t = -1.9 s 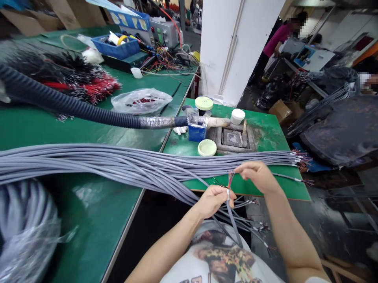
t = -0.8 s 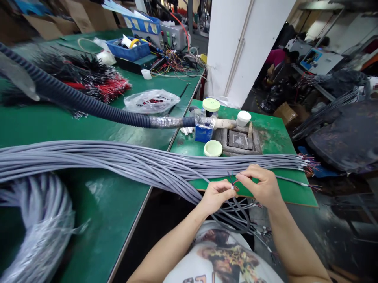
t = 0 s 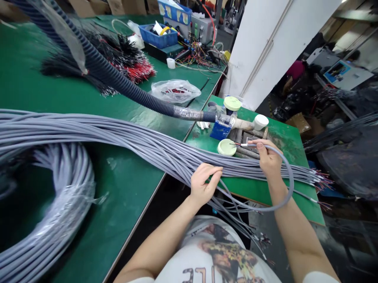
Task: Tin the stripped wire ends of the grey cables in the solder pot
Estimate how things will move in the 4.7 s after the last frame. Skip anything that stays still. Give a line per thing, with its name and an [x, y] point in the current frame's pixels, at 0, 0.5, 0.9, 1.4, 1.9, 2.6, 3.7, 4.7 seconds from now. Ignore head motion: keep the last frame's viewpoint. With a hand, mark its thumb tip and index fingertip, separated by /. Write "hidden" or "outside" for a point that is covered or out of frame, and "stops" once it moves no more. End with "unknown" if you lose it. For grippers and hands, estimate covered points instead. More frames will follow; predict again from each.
grey multi-core cable: [291, 182] [277, 171] [282, 169] [287, 171] [282, 169] [303, 199] [270, 249] [280, 258]
left hand: [221, 175]/[224, 170] [218, 174]/[222, 170] [218, 173]/[221, 170] [219, 175]/[222, 172] [220, 175]/[223, 172] [232, 181]/[236, 178] [250, 188]/[257, 196] [265, 196]/[274, 209]
right hand: [260, 144]/[254, 143] [242, 135]/[238, 137] [250, 135]/[246, 136] [272, 134]/[268, 135] [268, 134]/[264, 135] [290, 173]/[285, 170] [258, 229]/[245, 225] [272, 243]/[259, 229]

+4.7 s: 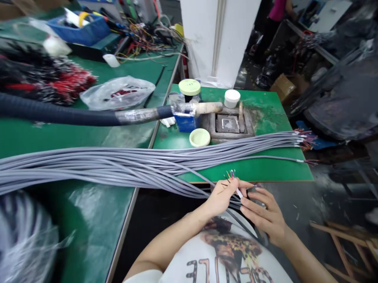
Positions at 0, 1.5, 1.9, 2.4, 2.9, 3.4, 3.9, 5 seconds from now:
grey multi-core cable: [262, 234] [267, 220] [263, 221] [262, 219] [261, 218] [263, 215] [261, 217] [267, 165]
left hand: [238, 179]/[253, 187] [258, 192]/[258, 186] [253, 182]/[248, 186] [254, 181]/[249, 184] [250, 179]/[247, 183] [248, 182]/[245, 186] [248, 181]/[245, 184] [233, 172]/[235, 172]
right hand: [257, 219]/[242, 211] [258, 197]/[254, 201] [252, 197]/[248, 201] [252, 197]/[248, 201] [252, 195]/[248, 199] [252, 183]/[253, 187] [248, 185]/[250, 190] [243, 127]/[246, 131]

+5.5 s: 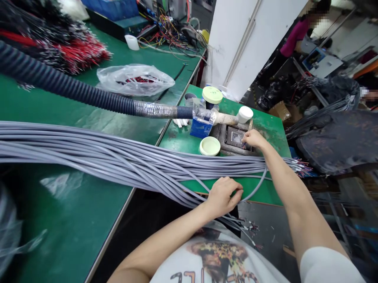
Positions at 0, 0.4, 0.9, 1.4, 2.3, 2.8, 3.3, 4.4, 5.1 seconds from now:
grey multi-core cable: [262, 181] [260, 180] [293, 234] [260, 240] hidden hidden hidden hidden hidden
grey multi-core cable: [251, 176] [251, 176] [251, 176] [256, 177] [242, 231] [241, 228] [240, 223] [247, 215] [251, 181]
left hand: [241, 191]/[242, 192] [242, 193]/[242, 193] [242, 192]/[244, 190] [258, 185]/[255, 184] [255, 196]/[249, 196] [252, 188]/[250, 184] [253, 185]/[244, 186] [241, 183]/[236, 184] [221, 188]/[224, 185]
right hand: [243, 141]/[245, 143] [242, 141]/[244, 142] [312, 196]/[312, 200] [266, 216]/[255, 214] [257, 205]/[247, 202] [253, 204]/[244, 200] [248, 203]/[241, 198] [245, 176]/[243, 182] [216, 141]/[217, 146]

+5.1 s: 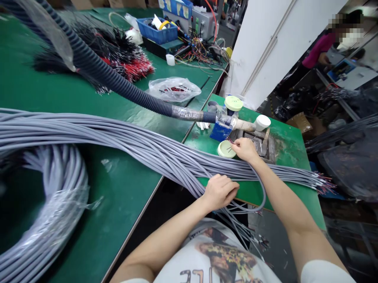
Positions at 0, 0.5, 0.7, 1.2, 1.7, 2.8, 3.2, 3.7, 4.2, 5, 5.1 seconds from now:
grey multi-core cable: [263, 191] [278, 183] [277, 181] [275, 180] [277, 179] [280, 213] [283, 224] [275, 232] [269, 244] [259, 230] [276, 225]
left hand: [236, 188]/[238, 187] [235, 189]/[237, 188] [235, 189]/[238, 188] [235, 189]/[238, 188] [235, 188]/[237, 188] [253, 180]/[250, 171] [269, 179]/[263, 176] [262, 189]/[261, 180] [276, 220]/[273, 222] [249, 187]/[252, 185] [245, 185]/[249, 180]
right hand: [233, 145]/[233, 149] [259, 140]/[259, 143] [261, 141]/[262, 144] [259, 143]/[260, 145] [261, 142]/[262, 144] [264, 163]/[266, 174] [271, 178]/[267, 185] [274, 197]/[273, 177] [269, 195]/[266, 198] [252, 202]/[248, 197] [256, 192]/[255, 183]

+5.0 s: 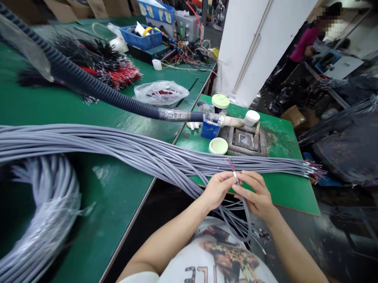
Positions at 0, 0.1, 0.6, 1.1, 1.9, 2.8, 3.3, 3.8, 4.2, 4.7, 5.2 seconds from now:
grey multi-core cable: [248, 219] [263, 211] [264, 165] [258, 165] [270, 157] [287, 185] [273, 227] [270, 233] [260, 245] [261, 248] hidden
left hand: [237, 179]/[242, 177] [234, 177]/[237, 173] [213, 170]/[215, 166] [213, 170]/[215, 168] [213, 172]/[216, 168] [225, 177]/[229, 171] [253, 188]/[259, 188] [254, 192]/[259, 189] [265, 199]/[262, 210] [252, 181]/[252, 174] [261, 198]/[262, 196]
right hand: [242, 194]/[235, 188] [245, 183]/[241, 174] [232, 134]/[229, 135] [224, 136]/[223, 137] [257, 130]/[255, 131] [266, 159]/[262, 151] [262, 211]/[263, 206] [260, 215]/[261, 213] [259, 230]/[255, 225] [263, 232]/[258, 221] [315, 187]/[301, 178]

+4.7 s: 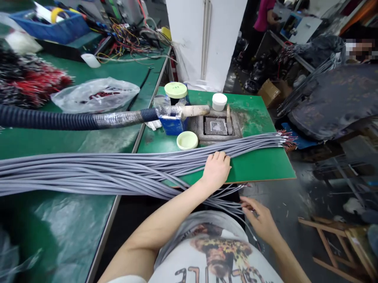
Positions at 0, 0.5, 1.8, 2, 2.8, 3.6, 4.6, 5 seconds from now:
grey multi-core cable: hidden [253, 168] [233, 213] [229, 212] [222, 212] [221, 212] [222, 206] [226, 206]
left hand: [229, 166]/[228, 159] [236, 181]/[238, 178] [218, 183]/[219, 183] [210, 178]/[208, 178] [204, 169]/[204, 170] [204, 169]/[203, 169] [205, 169]/[204, 169] [206, 172]/[204, 174]
right hand: [247, 209]/[242, 200] [285, 155]/[273, 150] [224, 193]/[219, 205] [216, 186]/[214, 195] [211, 186]/[208, 194] [211, 187]/[208, 196] [206, 185]/[212, 198] [210, 178]/[210, 189]

